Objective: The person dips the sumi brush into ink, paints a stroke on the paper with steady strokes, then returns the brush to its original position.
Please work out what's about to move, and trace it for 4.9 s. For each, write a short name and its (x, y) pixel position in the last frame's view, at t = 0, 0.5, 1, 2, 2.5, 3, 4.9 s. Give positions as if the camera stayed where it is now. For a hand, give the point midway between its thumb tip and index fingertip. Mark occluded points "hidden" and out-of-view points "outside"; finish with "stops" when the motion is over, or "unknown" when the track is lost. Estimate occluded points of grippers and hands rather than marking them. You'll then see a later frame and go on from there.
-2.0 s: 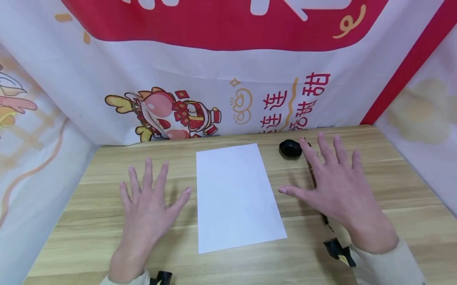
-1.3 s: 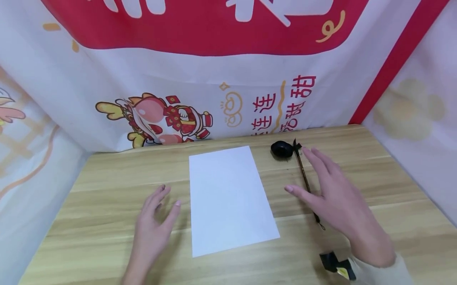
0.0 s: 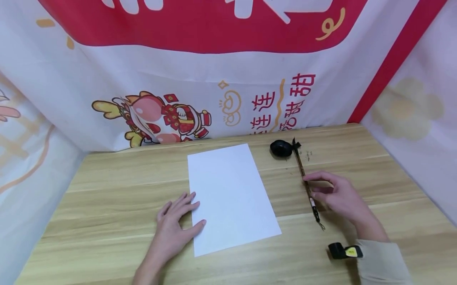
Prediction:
brown sumi brush with black tip and hanging loop: (305, 180) (305, 181) (304, 181) (299, 180) (299, 179) (299, 181) (297, 124)
right hand: (304, 186) (301, 187) (295, 189) (296, 190) (296, 191) (296, 194) (294, 121)

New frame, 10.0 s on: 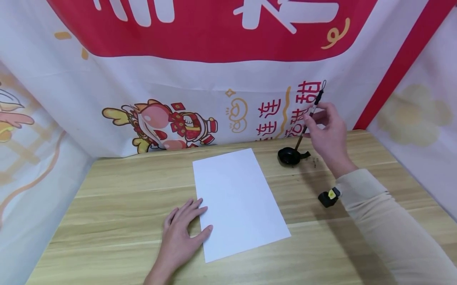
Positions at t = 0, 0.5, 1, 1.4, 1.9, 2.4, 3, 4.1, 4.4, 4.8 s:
brown sumi brush with black tip and hanging loop: (308, 123) (307, 123) (307, 120) (307, 122) (312, 120) (318, 118) (311, 120) stops
right hand: (304, 110) (303, 110) (304, 107) (303, 108) (312, 104) (318, 102) (311, 105) (310, 107) (313, 104) (311, 107)

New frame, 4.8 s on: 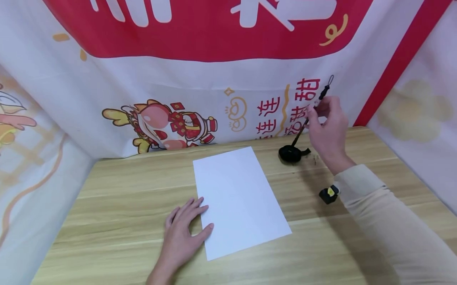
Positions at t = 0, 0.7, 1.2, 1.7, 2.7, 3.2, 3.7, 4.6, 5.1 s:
brown sumi brush with black tip and hanging loop: (309, 119) (306, 119) (304, 119) (301, 117) (295, 122) (296, 117) (294, 118) (297, 118) (295, 122)
right hand: (310, 104) (306, 104) (303, 104) (299, 104) (290, 108) (294, 103) (293, 106) stops

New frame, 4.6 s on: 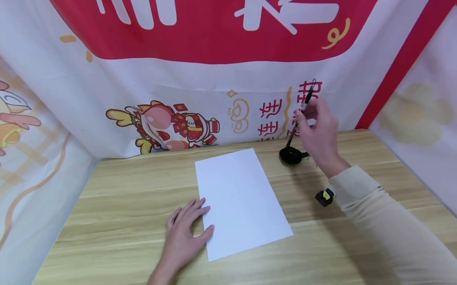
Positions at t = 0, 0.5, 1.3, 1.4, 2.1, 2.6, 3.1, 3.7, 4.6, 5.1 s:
brown sumi brush with black tip and hanging loop: (299, 120) (297, 123) (301, 121) (297, 125) (275, 154) (254, 160) (243, 166) (240, 166) (235, 169) (233, 171)
right hand: (295, 109) (294, 109) (304, 108) (301, 112) (283, 143) (259, 152) (246, 158) (242, 159) (236, 161) (235, 162)

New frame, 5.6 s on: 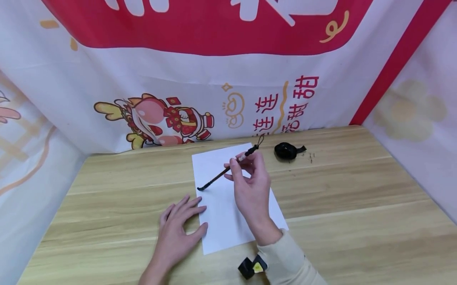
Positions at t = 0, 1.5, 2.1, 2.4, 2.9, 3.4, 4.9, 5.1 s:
right hand: (230, 159) (228, 160) (224, 163) (221, 165) (222, 165) (222, 166) (232, 161) (235, 160)

